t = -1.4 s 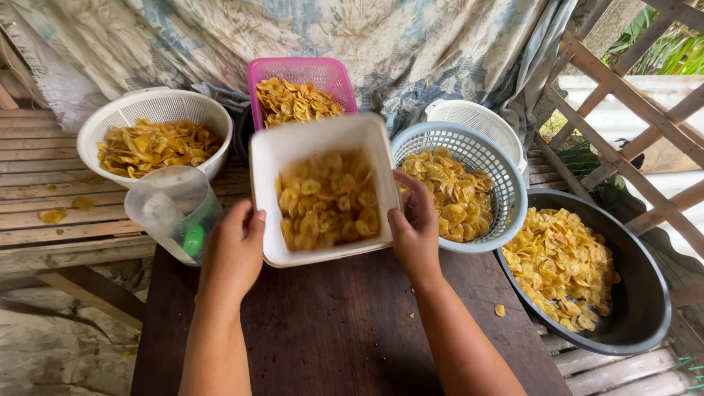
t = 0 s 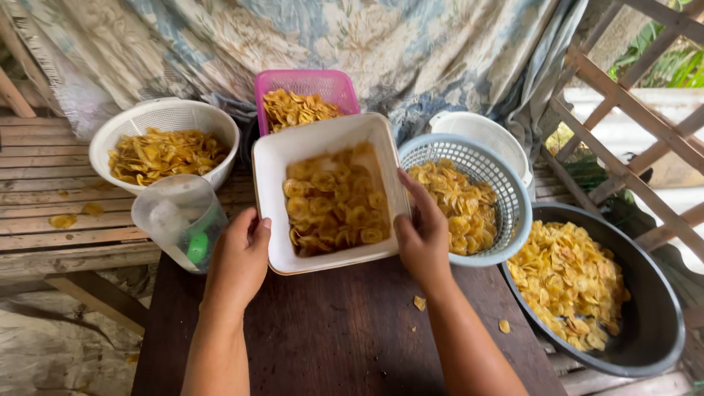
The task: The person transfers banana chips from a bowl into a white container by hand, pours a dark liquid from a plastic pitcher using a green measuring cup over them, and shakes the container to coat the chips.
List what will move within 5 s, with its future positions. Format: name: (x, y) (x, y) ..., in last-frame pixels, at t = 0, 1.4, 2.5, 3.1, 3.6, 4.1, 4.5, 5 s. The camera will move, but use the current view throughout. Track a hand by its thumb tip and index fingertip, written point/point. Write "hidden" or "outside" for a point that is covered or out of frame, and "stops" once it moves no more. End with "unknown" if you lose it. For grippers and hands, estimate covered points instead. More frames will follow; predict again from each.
white square plastic tub of banana chips: (331, 196) (321, 193) (322, 198) (318, 210) (325, 199) (324, 196) (321, 226) (321, 205)
left hand: (267, 219)/(264, 216) (262, 223)/(260, 228) (262, 225)/(260, 228) (264, 221)/(259, 220) (266, 224)/(262, 229) (262, 221)/(260, 223) (265, 226)/(262, 231) (264, 223)/(261, 221)
right hand: (402, 222)/(402, 172) (393, 228)/(394, 184) (390, 230)/(393, 189) (385, 227)/(383, 189) (394, 226)/(395, 187) (395, 224)/(399, 182) (386, 227)/(380, 196) (389, 228)/(387, 189)

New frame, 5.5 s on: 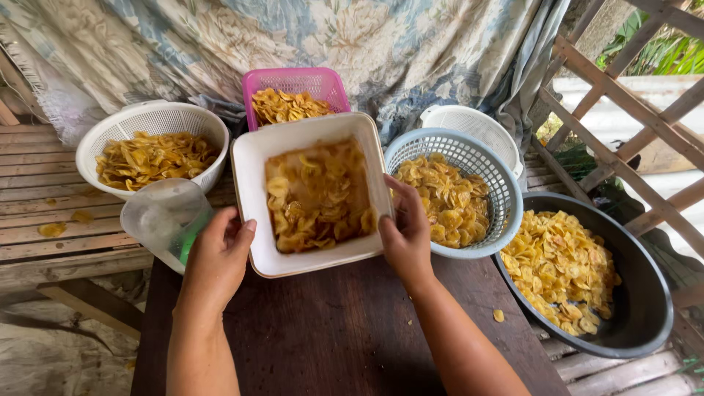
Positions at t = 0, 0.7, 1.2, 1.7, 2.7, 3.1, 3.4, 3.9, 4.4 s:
white square plastic tub of banana chips: (315, 196) (314, 226) (314, 212) (313, 195) (311, 220) (310, 193) (313, 199) (313, 199) (311, 213)
right hand: (386, 225)/(388, 184) (378, 226)/(371, 192) (379, 224)/(374, 189) (380, 219)/(385, 185) (377, 224)/(373, 187) (381, 223)/(385, 185) (380, 224)/(382, 185) (383, 221)/(385, 182) (377, 223)/(373, 188)

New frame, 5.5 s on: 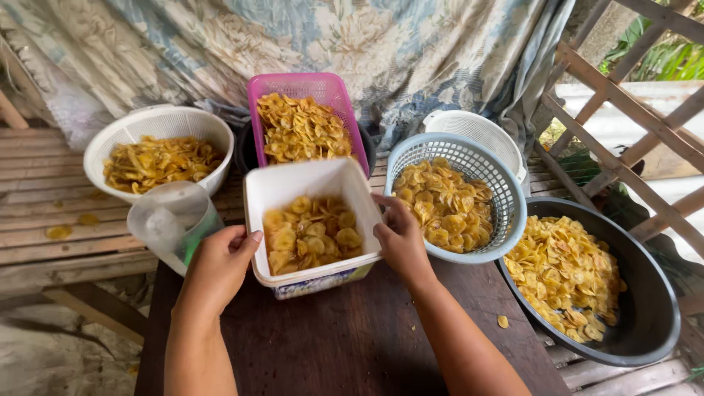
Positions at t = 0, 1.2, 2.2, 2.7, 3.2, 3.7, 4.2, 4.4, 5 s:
white square plastic tub of banana chips: (311, 225) (313, 207) (308, 215) (311, 200) (311, 212) (313, 225) (311, 214) (318, 201) (314, 198)
right hand: (377, 229)/(372, 195) (383, 225)/(382, 187) (373, 227)/(373, 194) (381, 224)/(383, 185) (379, 225)/(376, 188) (375, 224)/(370, 190) (378, 225)/(376, 192) (388, 221)/(389, 185) (383, 222)/(385, 186)

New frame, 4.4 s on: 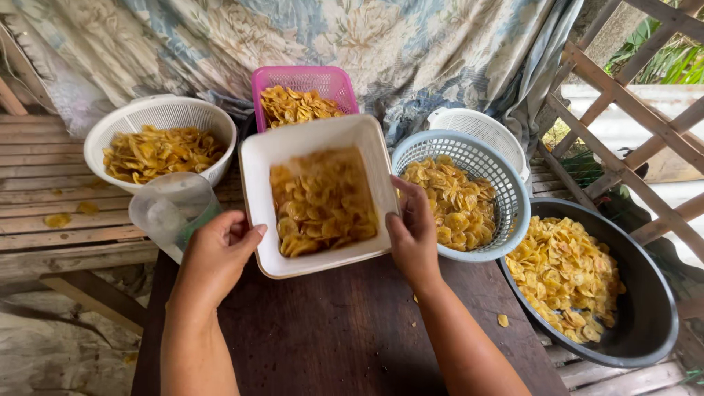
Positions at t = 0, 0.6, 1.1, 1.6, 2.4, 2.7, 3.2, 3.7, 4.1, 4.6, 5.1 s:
white square plastic tub of banana chips: (321, 198) (317, 195) (313, 208) (315, 227) (309, 222) (309, 226) (312, 198) (312, 204) (309, 213) (313, 195) (311, 210)
left hand: (264, 233)/(261, 235) (261, 233)/(255, 233) (258, 232)/(252, 235) (260, 235)/(252, 239) (254, 228)/(248, 229) (254, 231)/(248, 233) (256, 235)/(248, 238) (255, 230)/(251, 233) (255, 233)/(249, 238) (255, 229)/(252, 231) (255, 230)/(251, 232)
right hand: (391, 220)/(394, 184) (386, 221)/(389, 184) (383, 225)/(382, 187) (376, 224)/(373, 194) (372, 231)/(370, 197) (373, 226)/(368, 195) (382, 226)/(384, 188) (382, 225)/(382, 186) (373, 232)/(373, 196) (381, 222)/(385, 186) (379, 223)/(376, 187)

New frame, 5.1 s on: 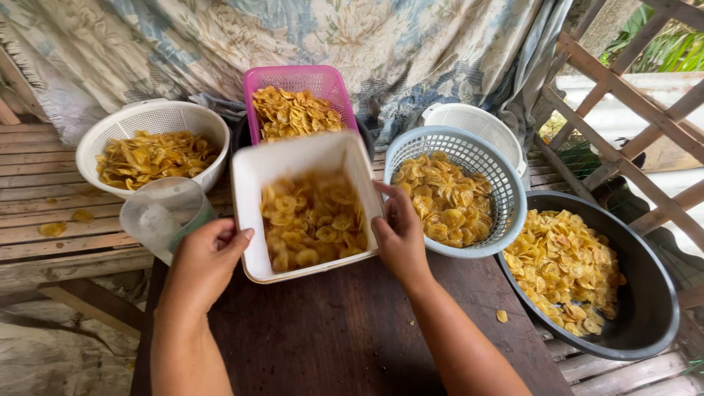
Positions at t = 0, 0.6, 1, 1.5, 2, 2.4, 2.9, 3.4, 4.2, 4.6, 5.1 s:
white square plastic tub of banana chips: (309, 209) (305, 211) (303, 198) (306, 202) (309, 220) (305, 196) (305, 210) (309, 226) (305, 219) (308, 211) (311, 226)

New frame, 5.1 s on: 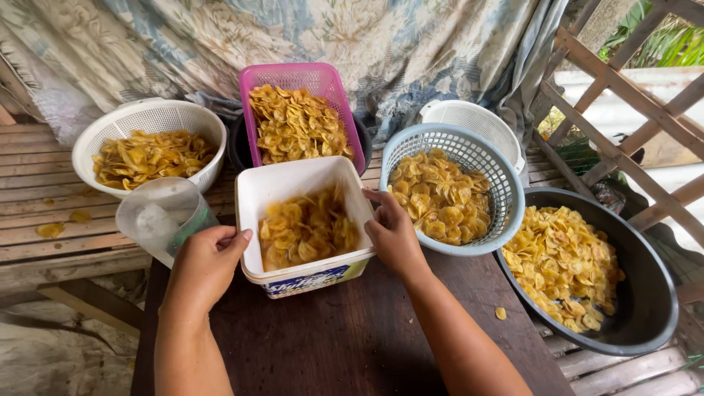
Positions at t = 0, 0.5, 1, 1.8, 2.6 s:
white square plastic tub of banana chips: (306, 225) (301, 205) (302, 191) (303, 203) (297, 220)
left hand: (246, 231)/(242, 235) (248, 232)/(245, 232) (243, 227)/(241, 227) (247, 226)/(243, 224) (236, 229)/(228, 230)
right hand: (368, 225)/(362, 191) (370, 227)/(368, 189) (373, 216)/(377, 180) (373, 220)/(372, 181) (361, 225)/(357, 190)

